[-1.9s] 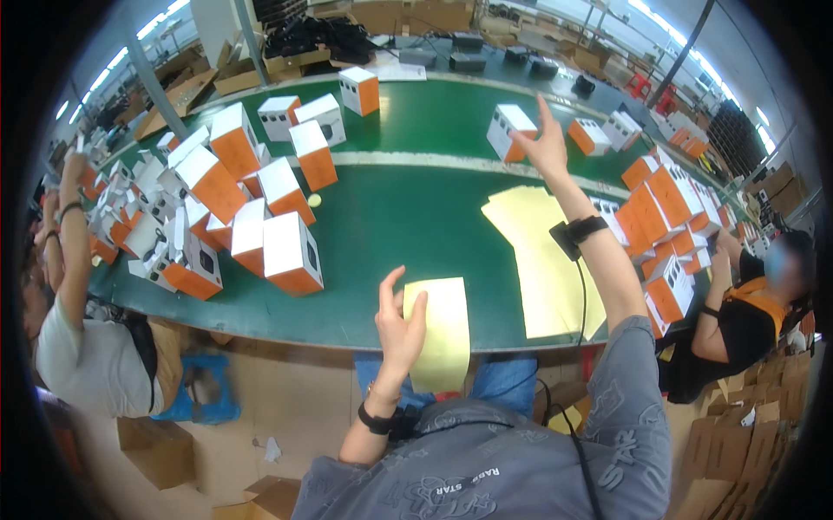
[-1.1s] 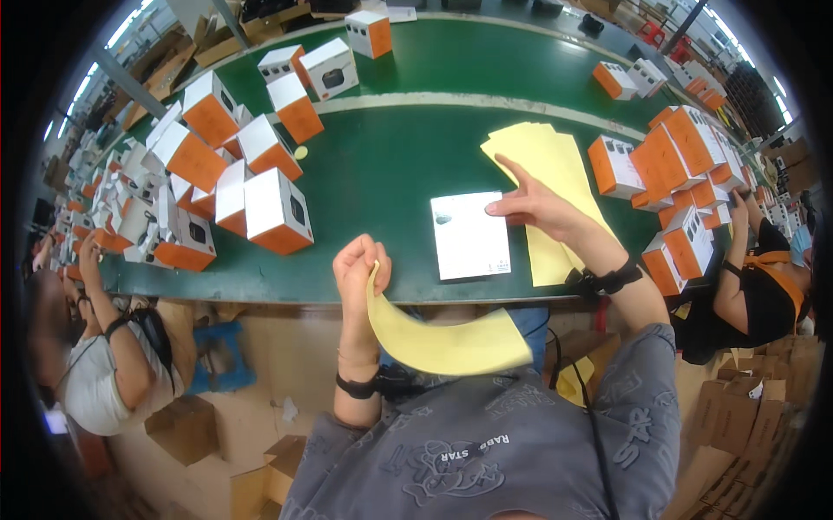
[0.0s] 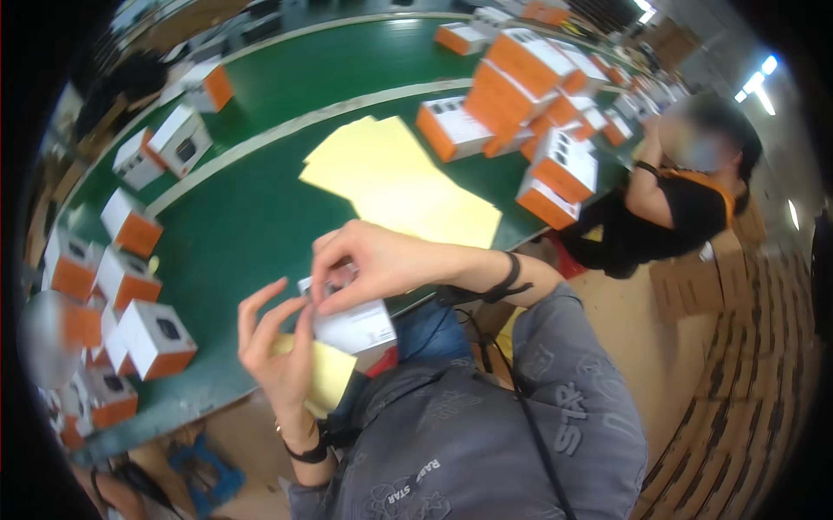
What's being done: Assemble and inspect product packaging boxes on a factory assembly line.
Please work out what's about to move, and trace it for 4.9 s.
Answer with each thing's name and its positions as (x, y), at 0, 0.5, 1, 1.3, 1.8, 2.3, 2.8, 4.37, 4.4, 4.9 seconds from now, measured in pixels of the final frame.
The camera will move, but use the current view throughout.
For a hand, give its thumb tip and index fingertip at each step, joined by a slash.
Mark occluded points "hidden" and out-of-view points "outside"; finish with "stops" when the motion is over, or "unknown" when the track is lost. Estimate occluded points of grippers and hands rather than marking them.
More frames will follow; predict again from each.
white and orange product box: (351, 318) (351, 331) (247, 391) (248, 389) (251, 386) (286, 313) (280, 291) (287, 298) (287, 296) (266, 293)
yellow sticker backing sheet: (325, 373) (336, 366) (334, 384) (333, 384) (330, 386) (335, 345) stops
clear round seal sticker: (312, 307) (321, 303) (331, 301) (326, 289) (324, 288) (343, 248) (345, 257) (342, 268) (342, 268) (332, 264)
left hand: (309, 309)/(304, 298) (314, 309)/(310, 292) (332, 309)/(325, 301) (339, 312)/(331, 296) (331, 314)/(321, 290) (330, 286)/(324, 272) stops
right hand: (327, 314)/(324, 303) (339, 314)/(333, 306) (338, 297)/(336, 289) (340, 282)/(329, 266) (335, 291)/(333, 279) (348, 248)/(348, 246) (352, 252)/(350, 257) (352, 271)/(354, 259) (352, 272)/(354, 260) (353, 266)/(341, 257)

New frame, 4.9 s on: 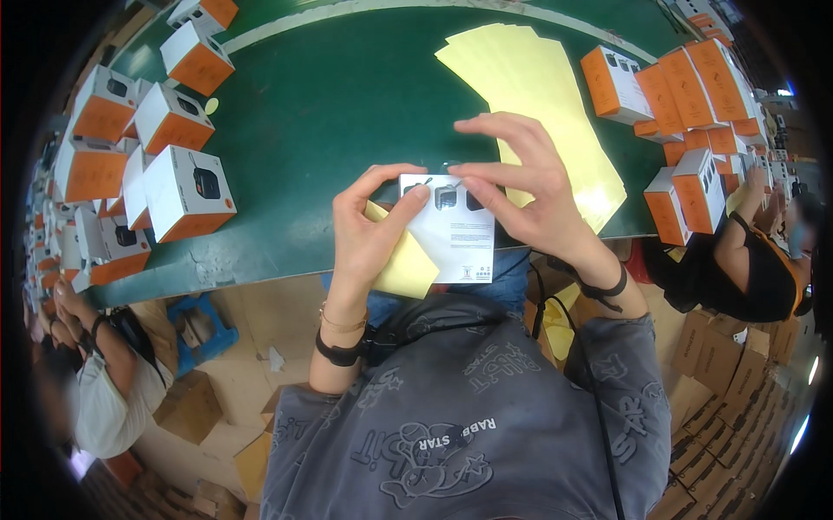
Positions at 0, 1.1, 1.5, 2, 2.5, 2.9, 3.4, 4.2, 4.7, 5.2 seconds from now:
white and orange product box: (448, 229) (346, 272) outside stops
yellow sticker backing sheet: (406, 264) (396, 254) (406, 241) (426, 252) (426, 247) (423, 249) (426, 239) (431, 238) stops
left hand: (423, 193)/(422, 173) (322, 176)/(339, 165) (330, 176)/(360, 166) (348, 162)/(377, 154) (400, 241)/(414, 215) (372, 217)/(396, 233) (396, 232)/(414, 232) (407, 228)/(418, 235) (409, 230)/(408, 237) (409, 227)/(408, 236)
right hand: (471, 183)/(461, 166) (433, 175)/(430, 130) outside (450, 261)/(439, 164) (475, 218)/(497, 129) (473, 218)/(494, 152) (431, 255)/(425, 243) (443, 254)/(436, 249) (435, 255)/(438, 247) (442, 256)/(444, 256)

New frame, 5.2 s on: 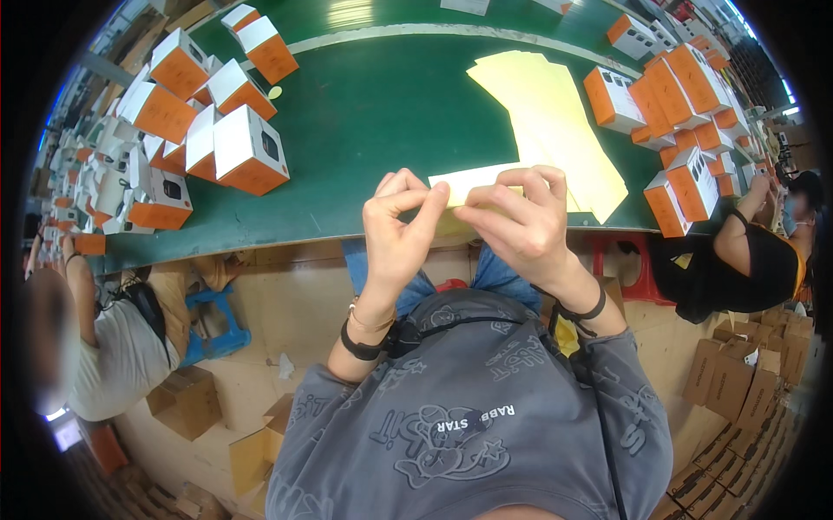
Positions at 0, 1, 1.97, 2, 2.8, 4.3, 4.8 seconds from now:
yellow sticker backing sheet: (466, 198) (457, 208) (453, 212) (453, 211) (444, 211) (434, 222) (291, 229)
left hand: (445, 189)/(443, 200) (445, 194)/(442, 205) (445, 196)/(442, 208) (445, 196)/(442, 207) (438, 194)/(435, 208) (394, 188)/(400, 191) (260, 172)/(234, 181)
right hand: (471, 213)/(473, 209) (467, 217)/(476, 210) (463, 218)/(469, 206) (462, 217)/(468, 206) (459, 220)/(458, 205) (477, 213)/(478, 205) (448, 152)/(486, 65)

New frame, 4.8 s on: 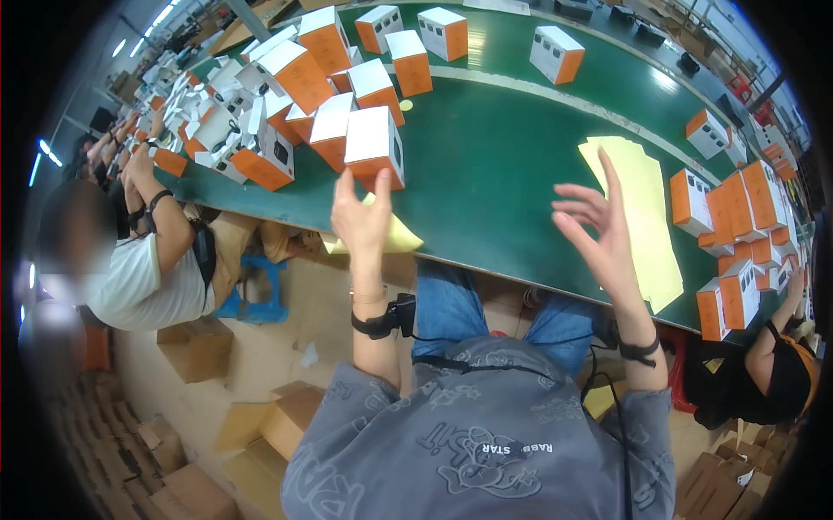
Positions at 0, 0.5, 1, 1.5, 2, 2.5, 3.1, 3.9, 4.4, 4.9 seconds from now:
yellow sticker backing sheet: (391, 234) (427, 258) (481, 281) (509, 291) stops
white and orange product box: (374, 148) (420, 143) (547, 252) (551, 261) stops
left hand: (381, 172)/(351, 170) (429, 195)/(409, 180) (523, 232)/(511, 185) (534, 233)/(533, 223) stops
right hand: (558, 217)/(605, 151) (426, 156)/(462, 80) (587, 220)/(613, 169) (574, 223)/(571, 220) (565, 224)/(569, 183) (562, 228)/(563, 189) (560, 229)/(562, 187) (563, 232)/(563, 182) (583, 224)/(589, 194) (557, 241)/(552, 227)

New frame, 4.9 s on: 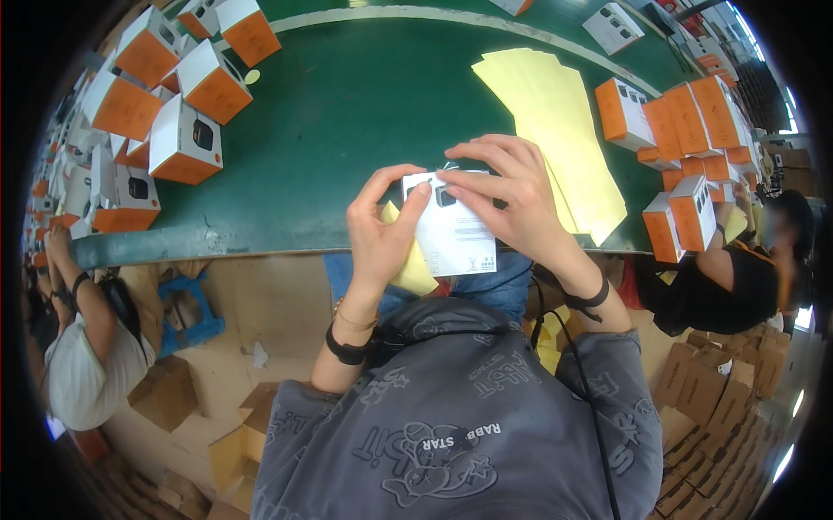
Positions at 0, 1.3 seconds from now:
white and orange product box: (452, 224) (447, 148)
left hand: (423, 187)/(419, 173) (349, 156)/(373, 146)
right hand: (458, 191)/(448, 176) (482, 138)/(465, 127)

